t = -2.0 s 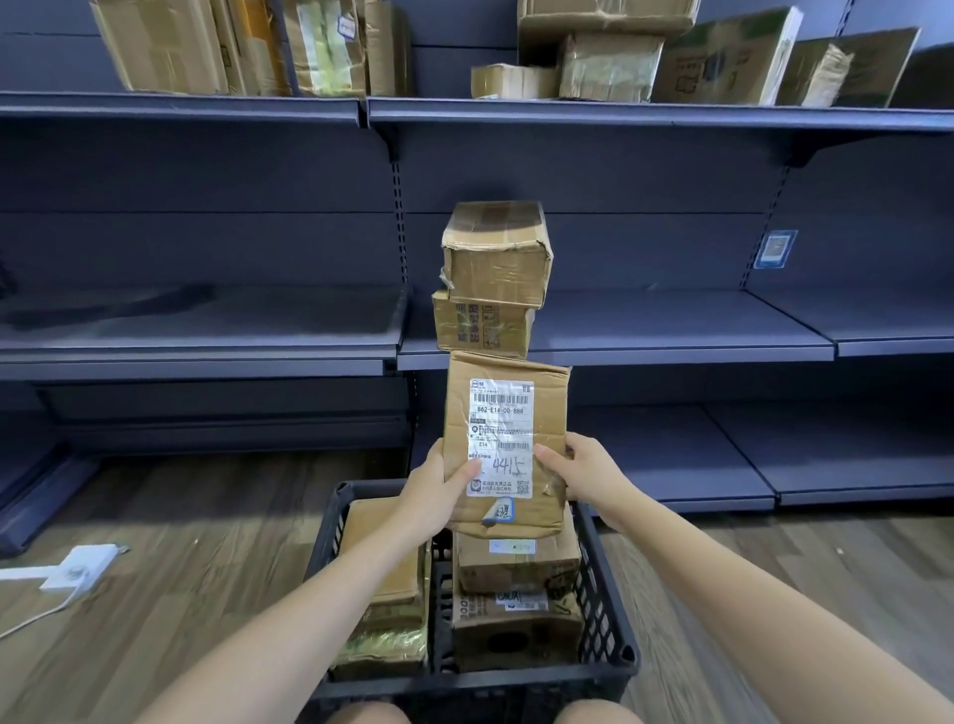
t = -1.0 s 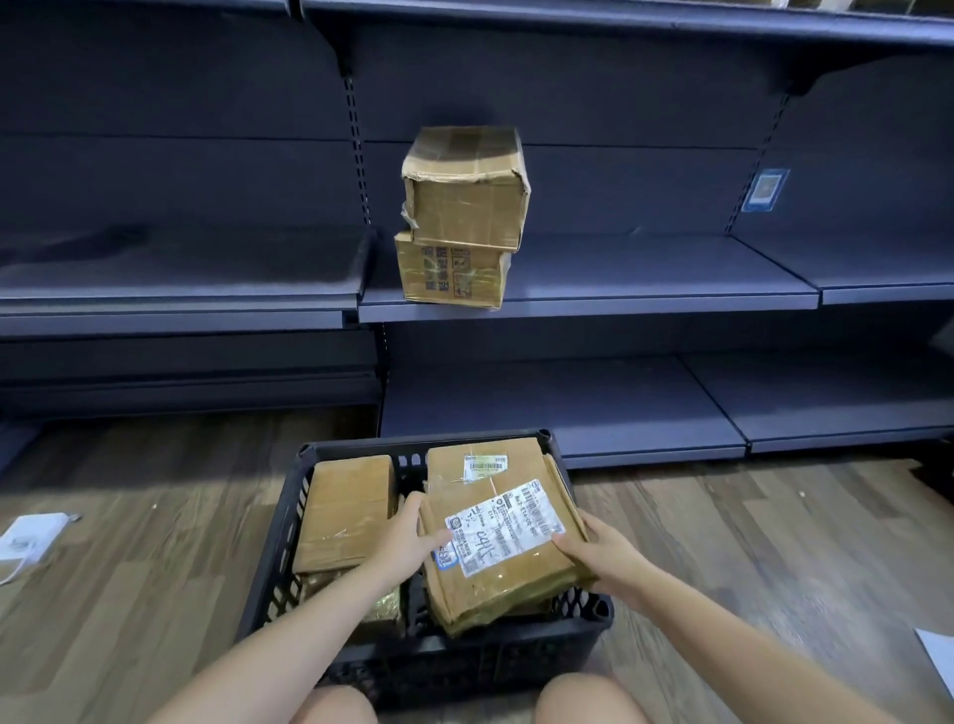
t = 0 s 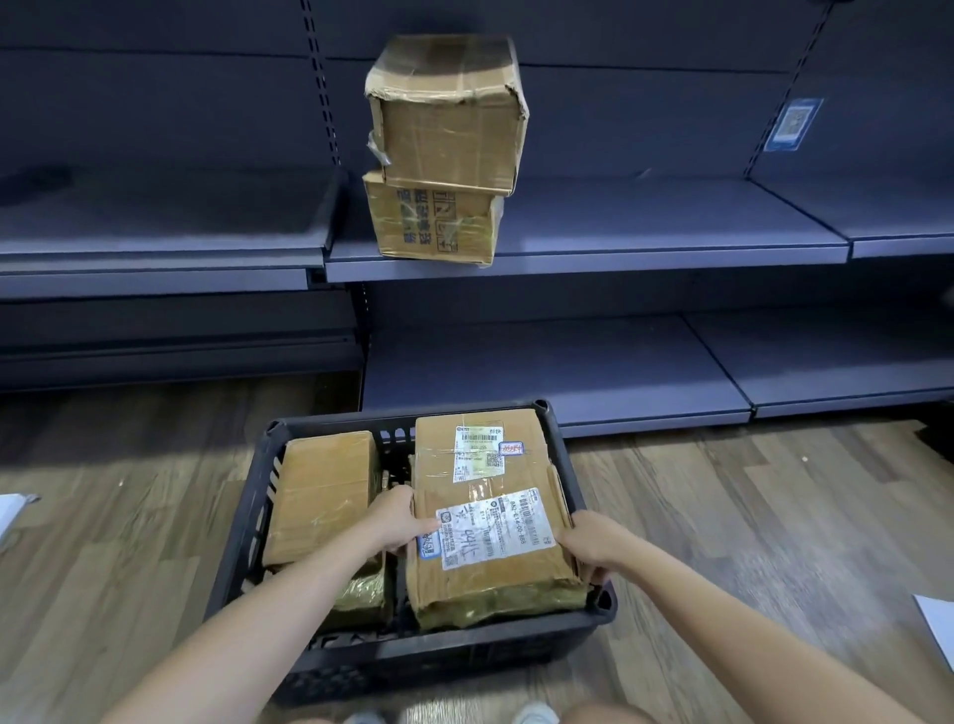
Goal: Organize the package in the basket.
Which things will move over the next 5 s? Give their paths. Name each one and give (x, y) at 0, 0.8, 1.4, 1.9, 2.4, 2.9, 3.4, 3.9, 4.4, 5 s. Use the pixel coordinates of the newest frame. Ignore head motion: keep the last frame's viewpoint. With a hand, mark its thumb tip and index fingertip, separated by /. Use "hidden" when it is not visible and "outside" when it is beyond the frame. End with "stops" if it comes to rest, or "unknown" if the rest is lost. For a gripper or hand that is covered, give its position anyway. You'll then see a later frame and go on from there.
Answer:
cardboard box with white barcode label and blue sticker: (493, 546) (494, 557) (491, 571) stops
small brown box with red-stamped label: (320, 496) (320, 496) (321, 493) (318, 479) (387, 433) (479, 465) (490, 461) stops
box wrapped in shiny yellowish tape: (358, 594) (358, 594) (358, 594) (358, 594) (358, 594) (358, 594) (323, 532) (338, 531) (357, 539) (307, 487)
left hand: (439, 521)/(426, 503) (434, 530)/(423, 532) (298, 534)/(282, 525) (306, 515)/(279, 509) (352, 436)/(336, 429) (444, 508)/(428, 470) (308, 536)/(307, 535) (316, 584)/(280, 559) (315, 568)/(295, 551) (283, 462)/(258, 440)
right hand: (558, 530)/(569, 537) (533, 536)/(553, 484) (340, 518)/(352, 501) (346, 511)/(340, 503) (409, 427)/(419, 412) (521, 502)/(527, 458) (359, 505)/(359, 477) (361, 588)/(360, 578) (370, 591)/(389, 584) (350, 464)/(378, 474)

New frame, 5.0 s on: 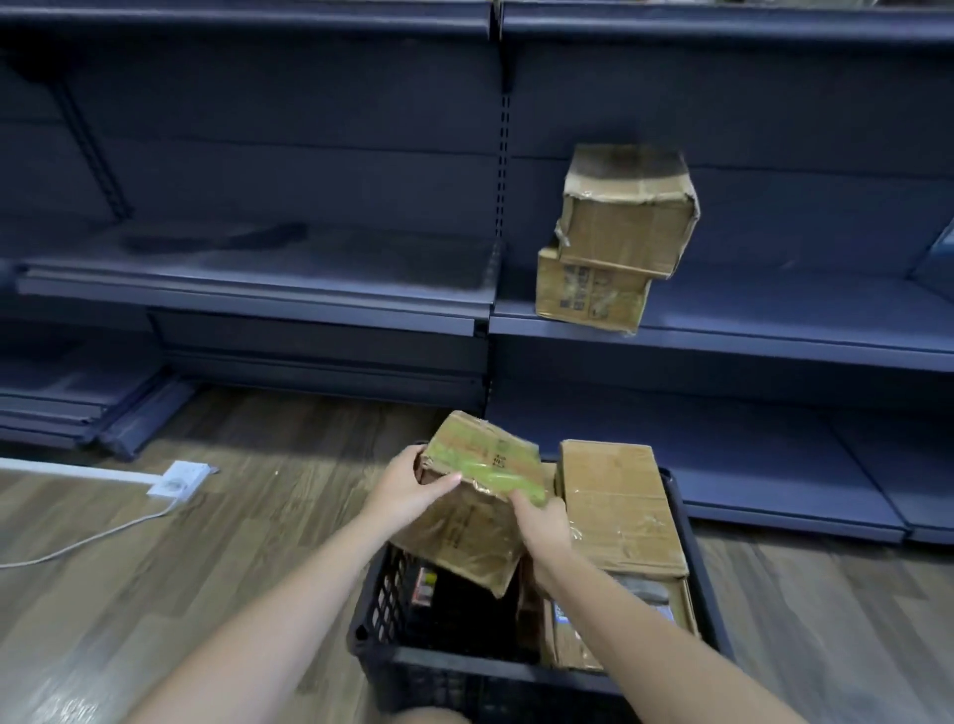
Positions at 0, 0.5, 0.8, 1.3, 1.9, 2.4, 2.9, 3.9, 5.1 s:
box wrapped in shiny yellowish tape: (474, 500) (474, 434) (496, 437) (477, 449) (506, 442) (459, 448) (466, 512) (467, 551) (466, 577)
left hand: (461, 474)/(436, 453) (415, 373)/(421, 374) (458, 324)/(450, 373) (469, 380)/(468, 372) (453, 395)/(367, 328) (421, 410)/(393, 412) (433, 526)/(411, 481) (441, 599)/(440, 541) (588, 511)/(568, 488)
right hand: (508, 488)/(522, 503) (501, 440)/(546, 383) (525, 411)/(557, 358) (521, 423)/(576, 331) (543, 443)/(565, 435) (494, 496)/(521, 499) (501, 530)/(510, 529) (493, 574)/(500, 556) (653, 520)/(658, 494)

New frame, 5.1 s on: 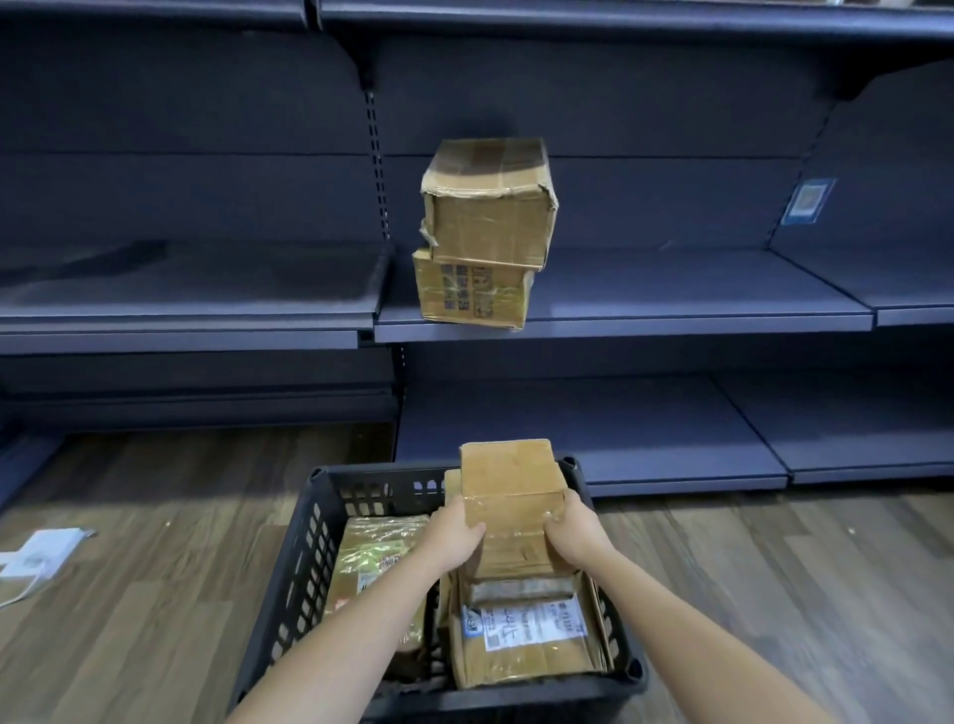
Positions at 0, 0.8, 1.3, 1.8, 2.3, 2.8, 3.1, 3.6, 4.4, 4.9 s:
small brown box with red-stamped label: (514, 511) (423, 406) (466, 457) (455, 412) (392, 466) (370, 530) (376, 552) (373, 563) (352, 525) (383, 528)
left hand: (483, 517)/(467, 495) (417, 425)/(399, 384) (425, 449)/(440, 395) (456, 451)/(358, 386) (364, 498)/(348, 454) (350, 551)/(336, 527) (353, 577)/(335, 550) (346, 575)/(349, 580) (351, 549)/(367, 563) (381, 556)/(395, 576)
right hand: (548, 515)/(554, 487) (438, 392)/(455, 400) (479, 402)/(547, 385) (490, 431)/(494, 388) (433, 477)/(423, 467) (377, 540)/(393, 520) (371, 570)/(393, 542) (398, 555)/(397, 530) (368, 478)/(360, 467) (392, 499)/(386, 470)

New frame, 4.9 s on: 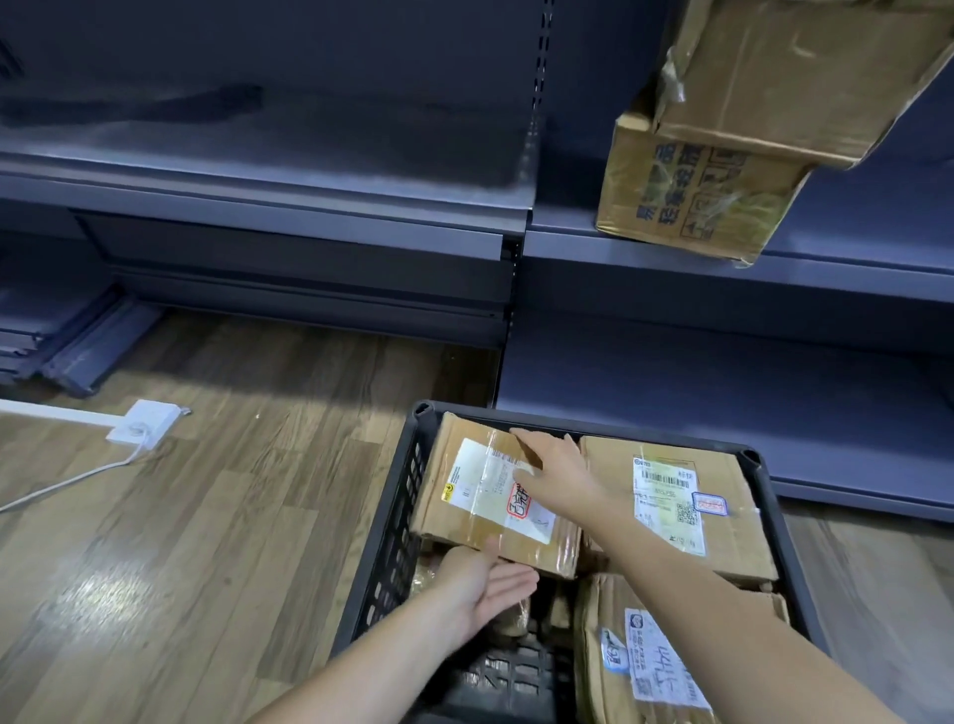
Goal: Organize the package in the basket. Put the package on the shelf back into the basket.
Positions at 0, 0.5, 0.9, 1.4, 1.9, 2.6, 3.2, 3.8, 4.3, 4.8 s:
small brown box with red-stamped label: (498, 496) (490, 482) (492, 470) stops
large worn cardboard box with red-stamped label: (802, 75) (802, 75) (802, 75) (816, 8) outside (884, 268) (686, 412) (803, 362) (771, 449) (500, 613)
left hand: (502, 540)/(514, 563) (486, 519)/(483, 542) (552, 338)/(544, 370) (723, 77)/(684, 1) (772, 70)/outside (891, 76)/outside (838, 233)/(885, 175) (727, 275)/(537, 157) (657, 278)/(642, 257) (349, 566)/(326, 590)
right hand: (518, 468)/(510, 426) (504, 486)/(498, 447) (700, 311)/(685, 306) (892, 61)/outside outside outside (824, 394)/(829, 313) (898, 453)/(868, 429) (844, 532)/(853, 450) (596, 551)/(610, 515)

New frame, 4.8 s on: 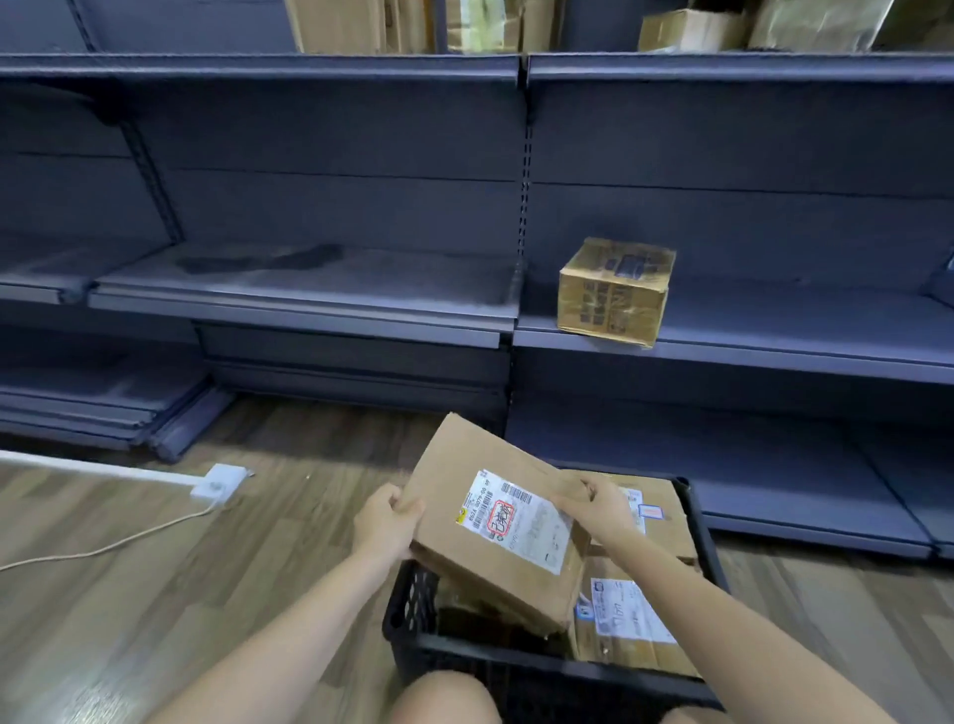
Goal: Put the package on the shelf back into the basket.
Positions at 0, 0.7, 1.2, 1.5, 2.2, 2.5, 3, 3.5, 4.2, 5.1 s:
large worn cardboard box with red-stamped label: (499, 522) (491, 559) (490, 564) (489, 562) (489, 582) stops
taped cardboard box with blue print: (616, 291) (616, 291) (616, 291) (616, 291) (616, 291) (616, 291) (616, 291) (612, 289) (614, 316) (628, 337)
left hand: (417, 502)/(406, 512) (413, 568)/(398, 579) (418, 562)/(405, 577) (453, 584)/(438, 494) (454, 624)/(459, 537) (455, 624)/(459, 538) (551, 388)/(541, 353) (575, 316)/(557, 269) (567, 302)/(558, 266) (562, 322)/(504, 310)
right hand: (553, 497)/(563, 484) (536, 516)/(544, 499) (537, 517)/(542, 497) (501, 579)/(531, 496) (524, 640)/(531, 534) (528, 635)/(529, 536) (657, 360)/(671, 339) (649, 312)/(663, 284) (677, 323)/(688, 286) (709, 325)/(711, 288)

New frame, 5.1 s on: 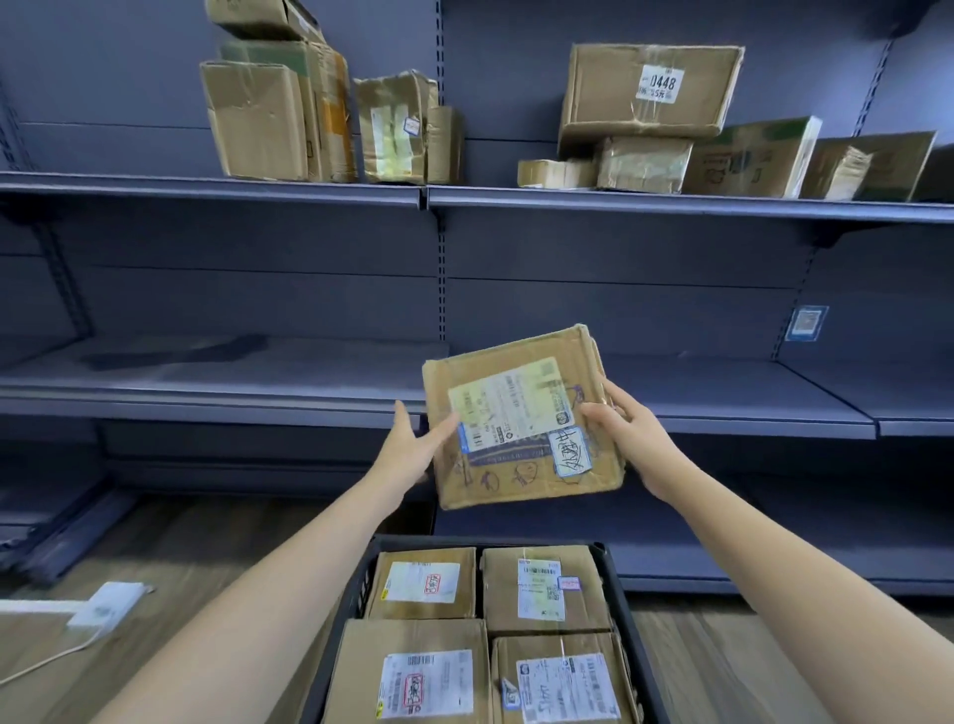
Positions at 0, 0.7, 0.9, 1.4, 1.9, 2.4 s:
taped cardboard box with blue print: (522, 417) (486, 474) (477, 517) (455, 527) (417, 572) (418, 562)
left hand: (458, 409)/(411, 399) (428, 450)/(418, 468) (423, 460)/(417, 479) (408, 505)/(354, 497) (411, 590)/(378, 529) (414, 600)/(395, 536)
right hand: (576, 405)/(578, 373) (536, 480)/(584, 452) (521, 509)/(534, 449) (510, 527)/(503, 517) (469, 579)/(463, 550) (443, 589)/(452, 570)

